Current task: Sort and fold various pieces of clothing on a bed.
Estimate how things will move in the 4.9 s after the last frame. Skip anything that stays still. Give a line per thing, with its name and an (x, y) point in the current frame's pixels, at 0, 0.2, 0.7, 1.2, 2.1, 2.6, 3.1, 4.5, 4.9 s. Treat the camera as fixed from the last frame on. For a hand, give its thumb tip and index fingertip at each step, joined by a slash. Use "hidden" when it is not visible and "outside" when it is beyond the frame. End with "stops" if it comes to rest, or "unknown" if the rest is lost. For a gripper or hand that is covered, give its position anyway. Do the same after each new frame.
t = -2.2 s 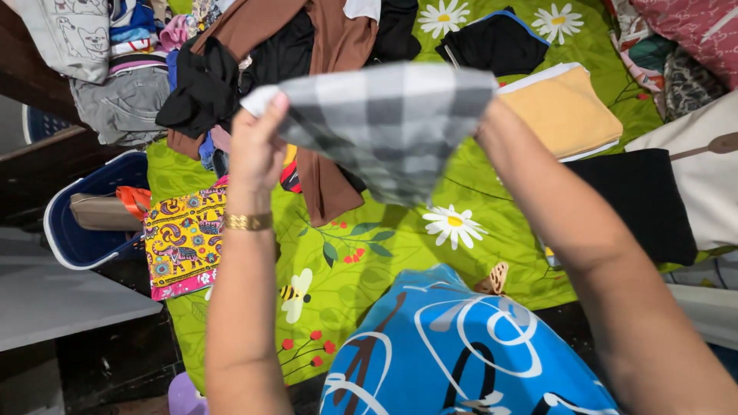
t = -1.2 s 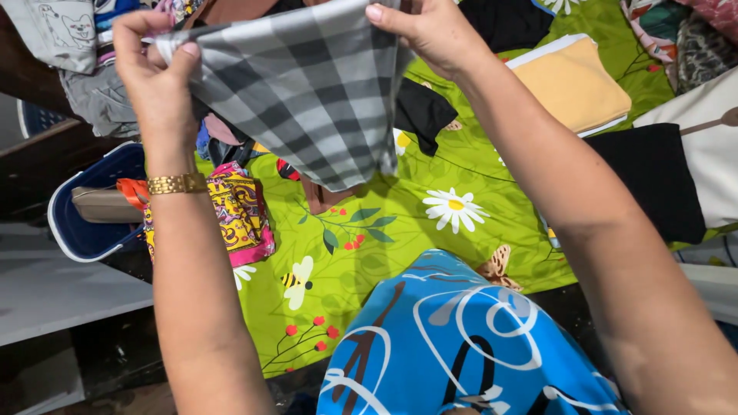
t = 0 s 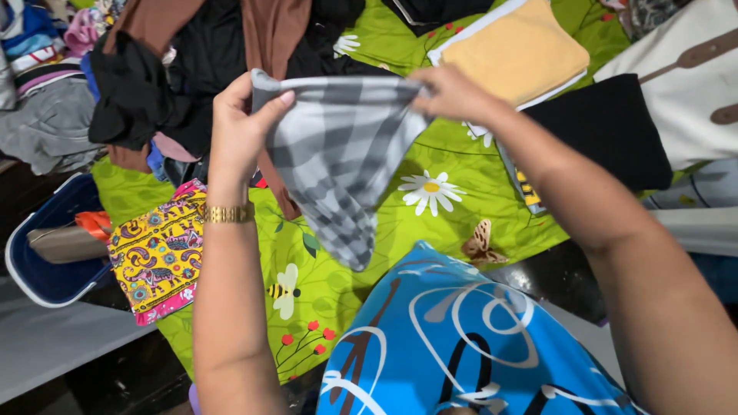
gray checkered shorts: (340, 156) (363, 124) (386, 127) (398, 201) (400, 172) (504, 83) (516, 80) (524, 70) (524, 70)
black shorts: (129, 95) (129, 95) (129, 95) (129, 95) (129, 95) hidden hidden (204, 110) (281, 176)
left hand: (291, 97)/(283, 94) (289, 88)/(284, 81) (338, 204)/(333, 195) (358, 219)/(357, 211) (374, 196)/(376, 192) (477, 111)/(470, 112) (442, 145)/(435, 139) (135, 115)/(136, 105) (263, 189)/(254, 174)
right hand: (414, 105)/(406, 89) (440, 58)/(435, 43) (441, 182)/(432, 168) (437, 222)/(434, 219) (421, 192)/(420, 192) (545, 80)/(556, 70) (468, 161)/(469, 136) (248, 165)/(231, 136) (309, 167)/(307, 169)

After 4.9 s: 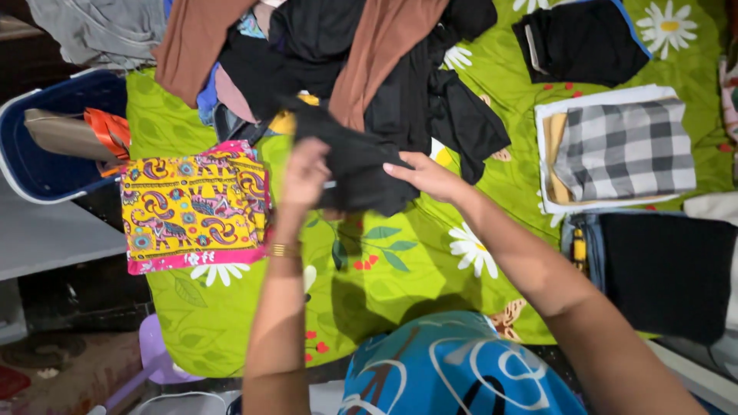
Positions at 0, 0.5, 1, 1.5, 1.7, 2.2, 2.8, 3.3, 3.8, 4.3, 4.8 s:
black shorts: (352, 165) (418, 155) (399, 207) (422, 217) (399, 249) (414, 189) (393, 130) (412, 124) (415, 189) (400, 218) (396, 218)
left hand: (324, 166)/(323, 148) (361, 192)/(359, 189) (380, 213)/(365, 197) (414, 213)/(416, 201) (398, 215)/(402, 200) (368, 211)/(352, 198) (310, 109)/(304, 105) (349, 131)/(343, 120) (356, 177)/(342, 171) (359, 240)/(351, 246) (365, 233)/(362, 231)
right hand: (385, 169)/(379, 166) (492, 135)/(460, 133) (431, 194)/(426, 165) (447, 187)/(427, 192) (410, 275)/(414, 273) (500, 252)/(486, 216) (496, 158)/(505, 145) (516, 139)/(533, 125) (422, 290)/(419, 284) (444, 210)/(438, 204) (429, 203)/(441, 202)

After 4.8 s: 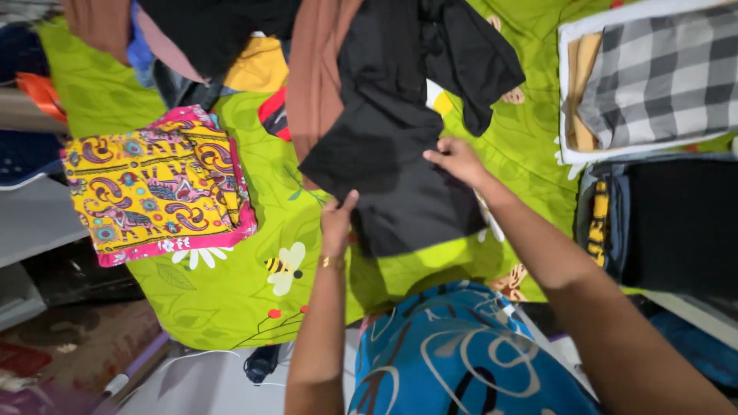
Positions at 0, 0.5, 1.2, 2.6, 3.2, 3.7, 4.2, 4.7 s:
black shorts: (390, 173) (322, 144) (141, 137) (141, 182) stops
purple shorts with black lining: outside outside outside outside outside (392, 46) (390, 218) (404, 136)
left hand: (355, 193)/(352, 190) (245, 162)/(231, 144) (5, 158)/(17, 167) (231, 42)/(229, 32) (363, 57)/(360, 56) (483, 277)/(493, 276) (229, 165)/(236, 162) (367, 199)/(367, 191)
right hand: (426, 155)/(439, 153) (392, 88)/(398, 70) (219, 86)/(206, 72) (342, 73)/(338, 47) (344, 46)/outside (390, 138)/(376, 118) (454, 167)/(452, 156) (437, 204)/(451, 182)

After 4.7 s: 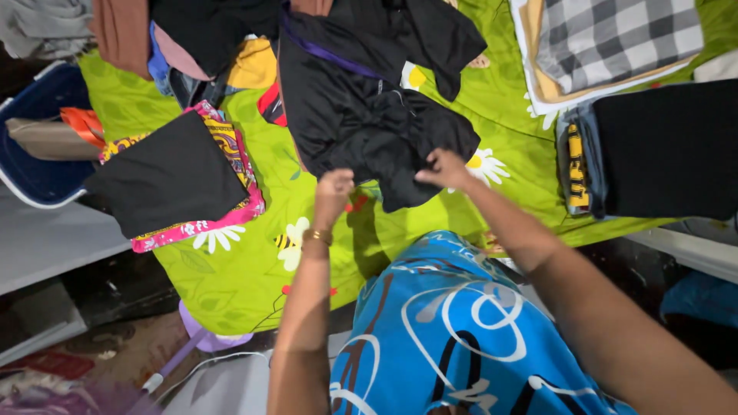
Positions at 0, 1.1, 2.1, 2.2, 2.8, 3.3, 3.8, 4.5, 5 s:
purple shorts with black lining: (375, 115) (388, 138) (379, 128) (376, 129) (358, 152) (345, 105) (375, 135) (322, 73) (327, 110)
left hand: (350, 181)/(349, 173) (416, 193)/(415, 172) (332, 152)/(335, 157) (366, 174)/(366, 187) (351, 168)/(365, 156) (291, 124)/(312, 99) (301, 121)/(306, 107) (274, 95)/(275, 40) (298, 129)/(298, 92)
right hand: (419, 180)/(431, 158) (396, 134)/(405, 134) (398, 85)/(354, 101) (407, 82)/(346, 103) (381, 140)/(338, 135) (369, 99)/(360, 92) (366, 118)/(354, 101) (358, 93)/(342, 53) (379, 109)/(376, 84)

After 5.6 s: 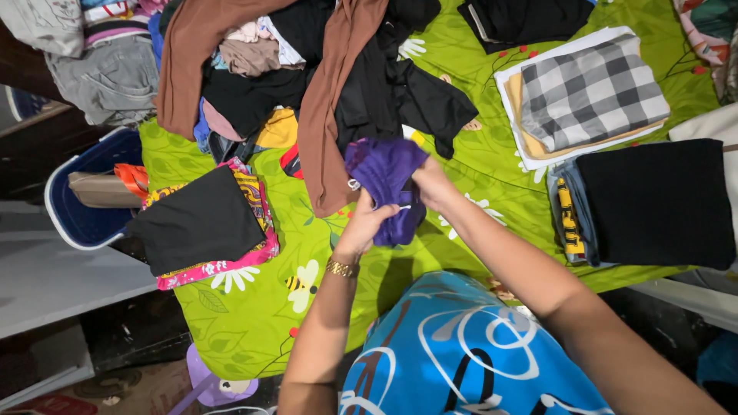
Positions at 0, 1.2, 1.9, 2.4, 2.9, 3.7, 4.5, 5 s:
purple shorts with black lining: (386, 184) (407, 150) (366, 132) (361, 70) (358, 68) (365, 157) (383, 179) (347, 160)
left hand: (400, 209)/(392, 172) (416, 178)/(398, 116) (301, 103)/(289, 84) (242, 37)/(236, 36) (261, 63)/(211, 44) (336, 132)/(321, 118) (332, 170)/(316, 161) (282, 133)/(260, 127)
right hand: (398, 167)/(392, 155) (395, 215)/(386, 206) (436, 169)/(423, 167) (464, 23)/(451, 15) outside (415, 166)/(419, 163) (414, 176)/(407, 171) (457, 127)/(464, 114)

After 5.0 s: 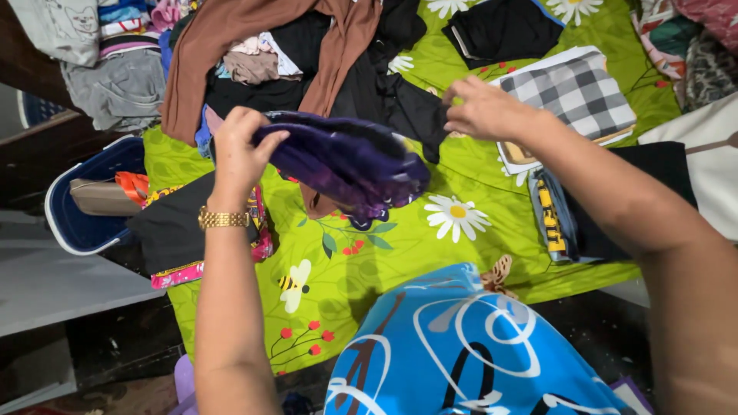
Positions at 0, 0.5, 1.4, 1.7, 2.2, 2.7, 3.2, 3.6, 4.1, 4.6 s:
purple shorts with black lining: (346, 164) (345, 155) (383, 111) (399, 136) (395, 132) (421, 115) (417, 233) (428, 224) (399, 212) (319, 259)
left hand: (287, 138)/(267, 132) (297, 136)/(278, 123) (316, 92)/(297, 103) (369, 102)/(349, 70) (376, 107)/(374, 75) (382, 123)/(388, 76) (356, 290)/(370, 275) (396, 250)/(380, 240) (340, 221)/(344, 217) (261, 277)/(249, 271)
right hand: (447, 136)/(453, 125) (386, 171)/(384, 160) (412, 64)/(434, 51) (397, 118)/(404, 77) (449, 135)/(447, 116) (480, 140)/(476, 113) (416, 321)/(406, 295) (447, 273)/(448, 264) (456, 203)/(444, 194) (362, 213)/(358, 208)

